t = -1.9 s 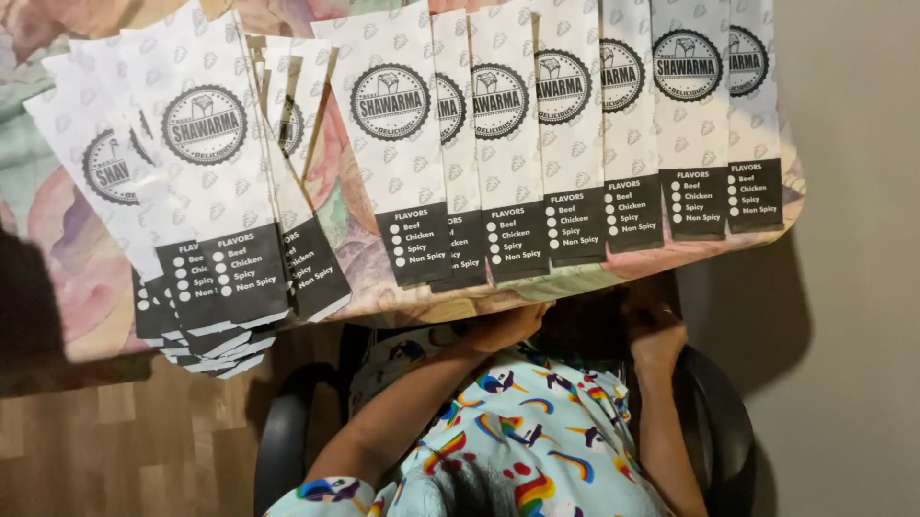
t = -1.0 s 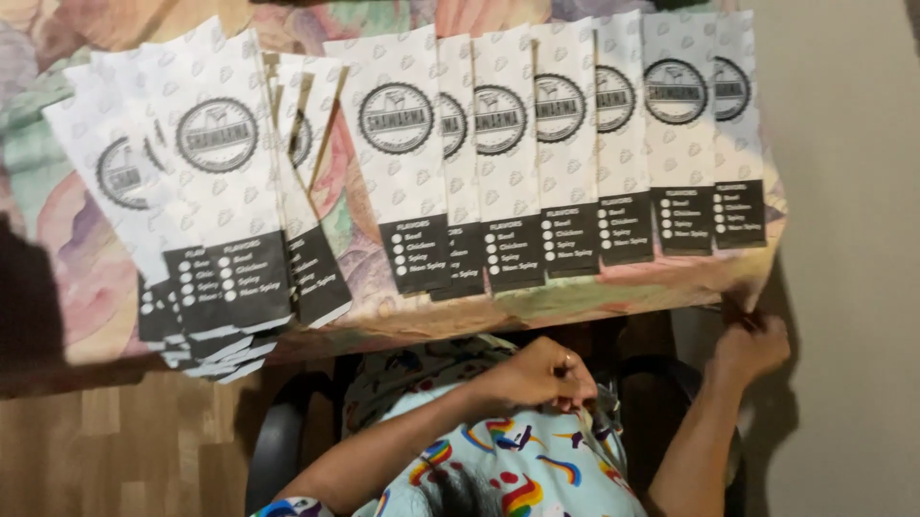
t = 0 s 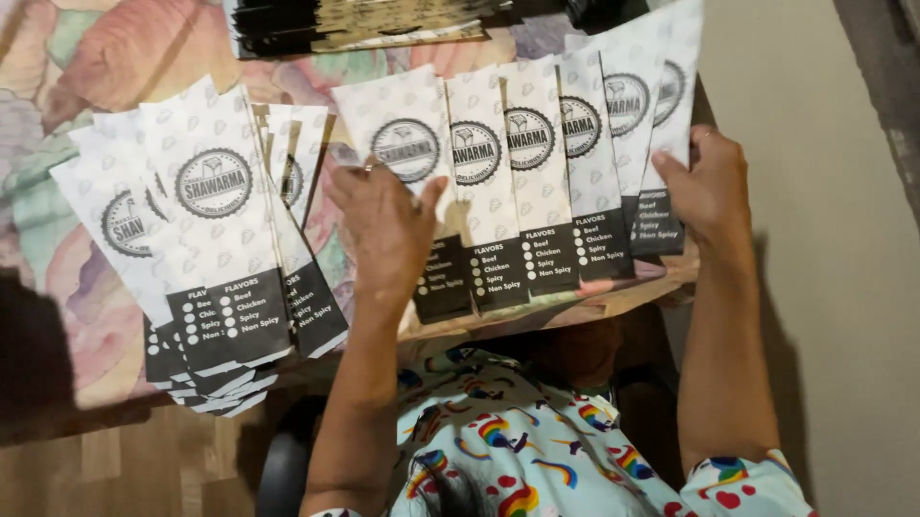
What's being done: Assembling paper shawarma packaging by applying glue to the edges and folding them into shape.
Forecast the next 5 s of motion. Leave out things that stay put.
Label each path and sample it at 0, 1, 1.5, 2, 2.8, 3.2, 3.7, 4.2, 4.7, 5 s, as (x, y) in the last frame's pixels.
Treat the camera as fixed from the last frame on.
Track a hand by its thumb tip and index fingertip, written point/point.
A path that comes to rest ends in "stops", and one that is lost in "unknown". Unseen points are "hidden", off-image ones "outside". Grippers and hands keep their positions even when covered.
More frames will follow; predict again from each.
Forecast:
bundle of folded shawarma wrappers: (532, 172) (456, 169) (454, 161) (484, 197) (502, 185) (507, 192) (501, 197) (508, 192) (487, 195) (483, 200)
left hand: (444, 182)/(408, 214) (391, 145)/(446, 151) (437, 150)/(453, 137) (403, 206)/(348, 122) (414, 191)/(379, 135) (424, 195)/(383, 130) (428, 212)/(382, 136) (429, 213)/(389, 140) (428, 204)/(383, 134) (426, 205)/(383, 137)
right hand: (660, 154)/(663, 151) (502, 180)/(539, 168) (506, 240)/(584, 146) (611, 183)/(623, 175) (670, 182)/(676, 179) (660, 185)/(678, 171) (708, 216)/(746, 210) (723, 190)/(738, 191) (646, 198)/(625, 155) (644, 198)/(660, 195)

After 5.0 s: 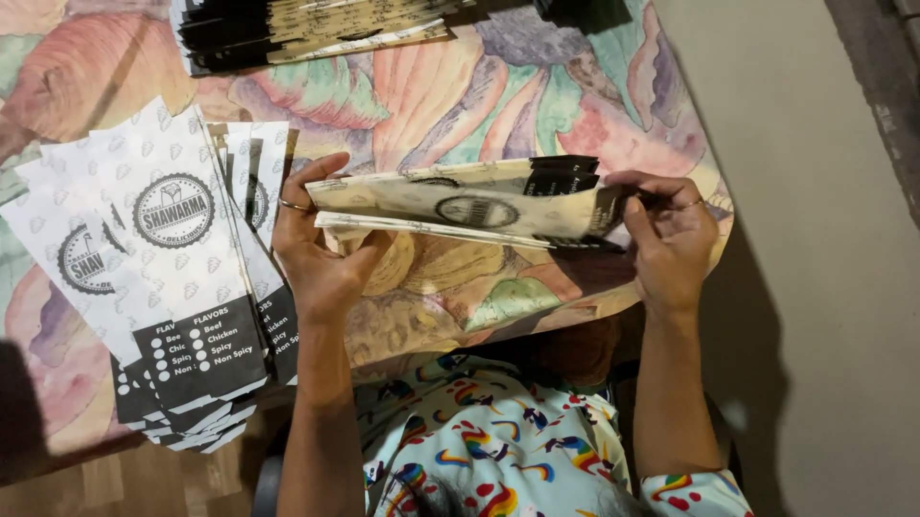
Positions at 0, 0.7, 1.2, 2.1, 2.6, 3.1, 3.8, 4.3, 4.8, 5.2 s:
bundle of folded shawarma wrappers: (463, 205) (459, 204) (454, 224) (460, 231) (395, 325) (283, 360) (321, 336) (346, 329) (468, 312) (600, 221)
left hand: (395, 223)/(342, 156) (399, 230)/(346, 161) (380, 229)/(342, 179) (386, 237)/(355, 184) (649, 418)/(632, 320) (518, 367)/(510, 391) (555, 342)/(544, 352) (566, 325)/(543, 304) (605, 262)/(588, 261) (470, 220)/(495, 238)
right hand: (624, 199)/(640, 195) (685, 233)/(618, 151) (570, 249)/(615, 170) (597, 232)/(596, 222) (666, 307)/(708, 295) (638, 323)/(704, 280) (612, 337)/(611, 323) (622, 291)/(645, 274) (626, 255)/(661, 221) (772, 178)/(825, 137)

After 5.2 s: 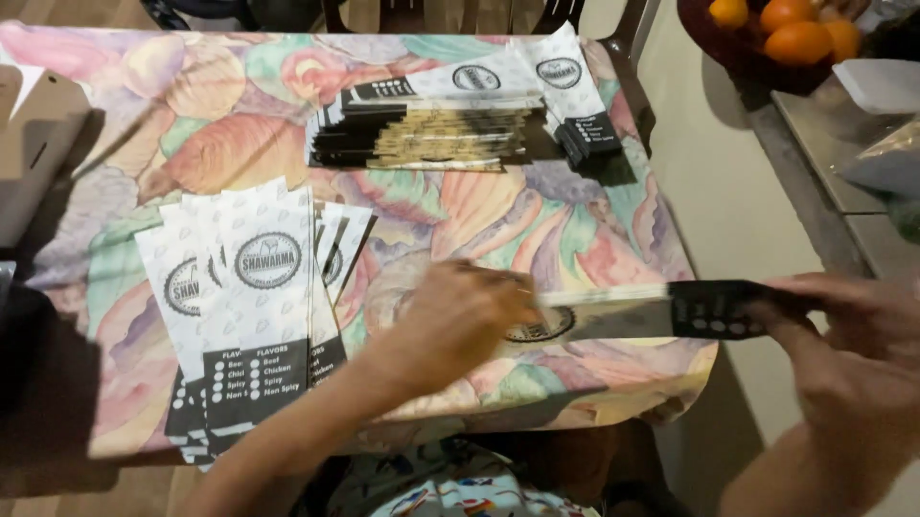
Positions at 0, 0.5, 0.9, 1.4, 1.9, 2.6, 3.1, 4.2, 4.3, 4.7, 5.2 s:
bundle of folded shawarma wrappers: (618, 312) (577, 228) (588, 58) (565, 86) (567, 91) (567, 91) hidden hidden hidden hidden hidden
black and white shawarma wrapper: hidden hidden hidden hidden hidden (506, 334) (539, 278) (552, 278) (551, 277) stops
black and white shawarma wrapper: (270, 299) (270, 299) (270, 299) (271, 297) (322, 281) (450, 280) (411, 282) stops
left hand: (515, 303)/(531, 320) (388, 191)/(411, 207) (244, 296)/(216, 320) (311, 323)/(221, 299) (352, 306)/(284, 279) (447, 310)/(418, 291) (524, 361)/(514, 346) (565, 377)/(558, 384) (560, 376)/(555, 384) (546, 387)/(549, 384) (543, 389)/(546, 384)
right hand: (737, 308)/(769, 285) (661, 235)/(650, 222) (616, 96)/(623, 95) (595, 118)/(614, 110) (572, 211)/(579, 194) (509, 324)/(517, 314) (559, 328)/(582, 330) (578, 378)/(581, 379) (576, 378)/(583, 378) (589, 382)/(594, 362) (556, 362)/(586, 332)

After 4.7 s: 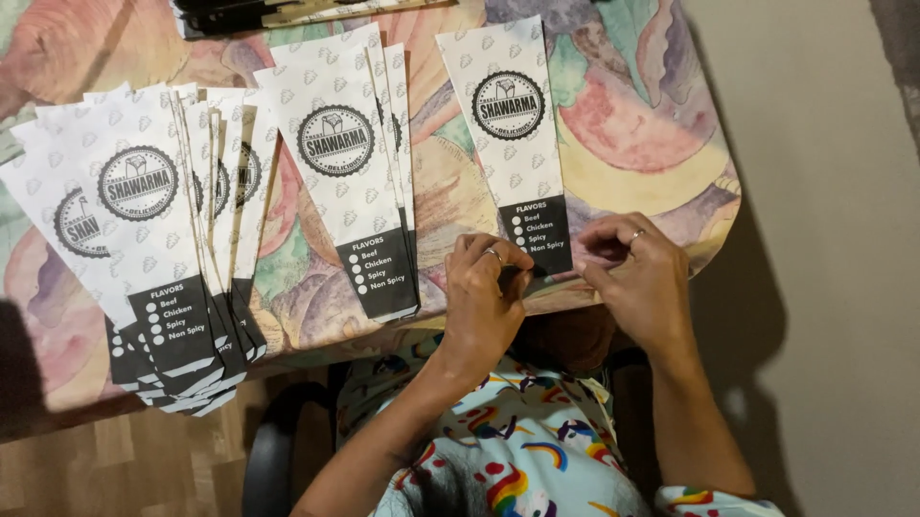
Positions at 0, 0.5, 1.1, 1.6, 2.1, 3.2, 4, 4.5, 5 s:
black and white shawarma wrapper: (513, 145) (510, 144) (642, 109) (671, 101) stops
black and white shawarma wrapper: (348, 178) (348, 178) (348, 178) (348, 176) (347, 179) (382, 162) (564, 142) (571, 142) (576, 137)
black and white shawarma wrapper: hidden hidden hidden hidden hidden (327, 172) (423, 154) (417, 150) (417, 150)
left hand: (524, 279)/(524, 276) (522, 280)/(524, 275) (465, 272)/(464, 264) (416, 249)/(318, 217) (383, 241)/(326, 232) (359, 220)/(325, 186) (426, 203)/(382, 168) (604, 286)/(600, 272) (598, 267)/(595, 268)
right hand: (575, 266)/(580, 242) (535, 248)/(570, 207) (669, 198)/(691, 186) (710, 192)/(740, 176) (453, 268)/(455, 214) (424, 208)/(432, 164) (595, 177)/(608, 151) (609, 172)/(622, 147) (613, 270)/(618, 266)

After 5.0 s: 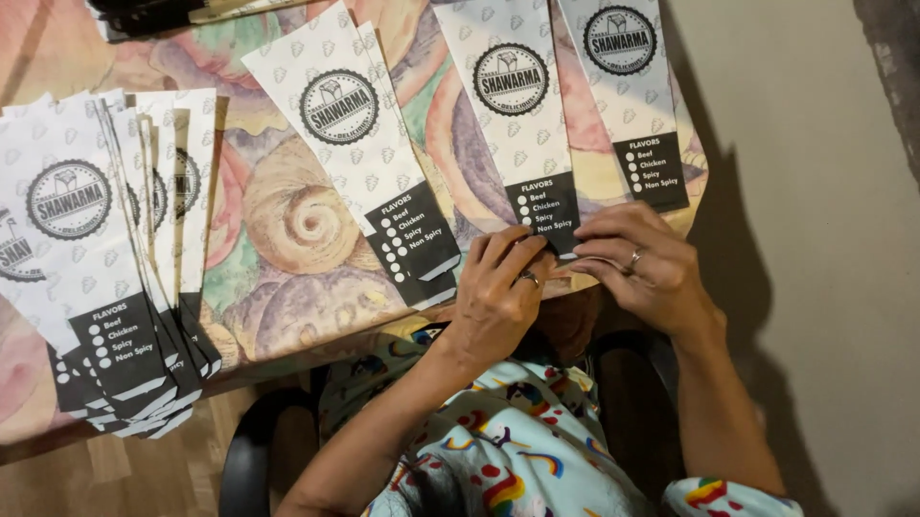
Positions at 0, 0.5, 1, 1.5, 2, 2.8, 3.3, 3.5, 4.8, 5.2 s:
black and white shawarma wrapper: (519, 121) (520, 119) (518, 119) (521, 120) (521, 119) (521, 122) (503, 122) (548, 108) (566, 98) (562, 99)
left hand: (553, 255)/(550, 257) (556, 250)/(546, 259) (539, 253)/(540, 259) (535, 255)/(540, 256) (543, 253)/(547, 256) (546, 263)/(546, 264) (563, 250)/(562, 248) (589, 242)/(592, 242) (597, 241)/(600, 238) (588, 258)/(591, 260)
right hand: (568, 258)/(573, 253) (569, 243)/(575, 246) (576, 243)/(580, 237) (560, 245)/(570, 223) (670, 202)/(688, 192) (650, 207)/(688, 193) (639, 206)/(686, 187) (642, 205)/(689, 189) (642, 204)/(683, 166) (647, 199)/(688, 161)

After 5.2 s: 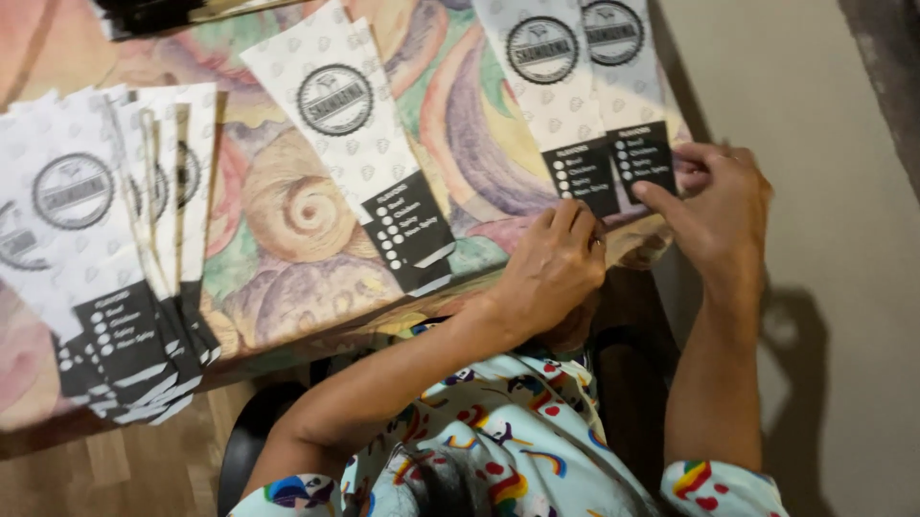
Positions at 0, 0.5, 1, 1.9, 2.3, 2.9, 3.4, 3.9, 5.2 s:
black and white shawarma wrapper: (356, 136) (357, 141) (376, 127) (488, 112) stops
black and white shawarma wrapper: (377, 155) (377, 161) (353, 166) (370, 159) stops
left hand: (583, 244)/(586, 246) (405, 251)/(384, 207) (412, 250)/(382, 203) (525, 244)/(524, 245) (524, 243)/(523, 247) (509, 249)/(514, 248) (521, 249)/(523, 247) (516, 259)/(518, 266) (513, 243)/(521, 231)
right hand: (640, 187)/(679, 148) (455, 238)/(453, 201) (436, 205)/(447, 168) (542, 240)/(549, 236) (548, 236)/(547, 236) (562, 230)/(557, 226) (581, 230)/(573, 224) (563, 240)/(555, 238) (553, 232)/(557, 229)

